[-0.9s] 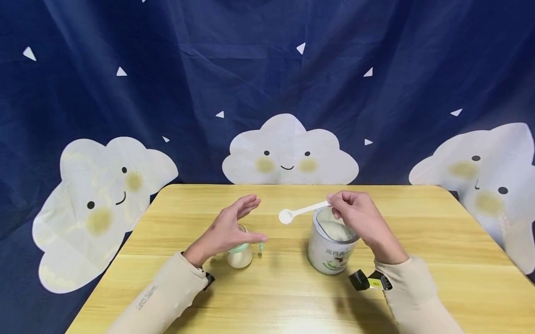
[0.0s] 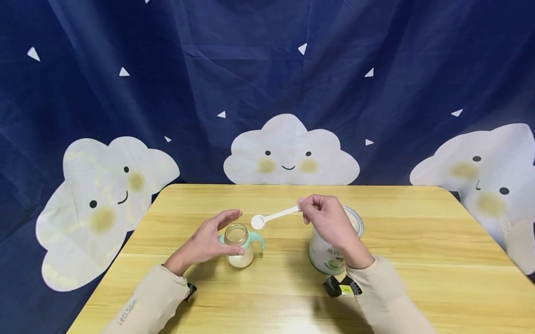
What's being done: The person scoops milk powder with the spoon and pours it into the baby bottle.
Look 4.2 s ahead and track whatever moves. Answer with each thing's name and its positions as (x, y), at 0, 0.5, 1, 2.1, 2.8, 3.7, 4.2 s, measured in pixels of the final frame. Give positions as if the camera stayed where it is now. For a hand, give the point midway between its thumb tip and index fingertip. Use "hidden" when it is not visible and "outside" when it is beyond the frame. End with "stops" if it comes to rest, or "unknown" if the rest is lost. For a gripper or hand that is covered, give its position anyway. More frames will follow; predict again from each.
white plastic measuring spoon: (276, 215) (260, 217) (254, 221) (251, 229) (249, 229) (252, 229) (253, 223)
right hand: (300, 209) (282, 211) (270, 217) (265, 226) (266, 229) (268, 227) (271, 220)

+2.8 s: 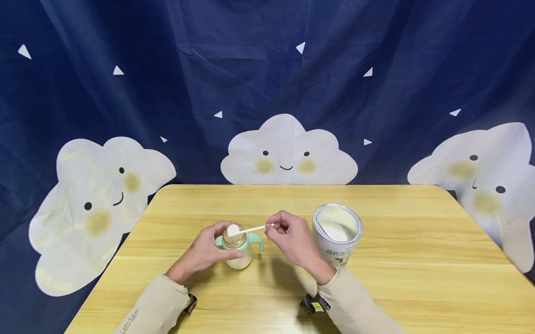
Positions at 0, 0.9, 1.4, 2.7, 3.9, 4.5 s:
white plastic measuring spoon: (247, 230) (250, 230) (251, 225) (322, 204) (350, 218) (345, 226)
right hand: (265, 230) (267, 229) (270, 221) (347, 201) (368, 212) (359, 217)

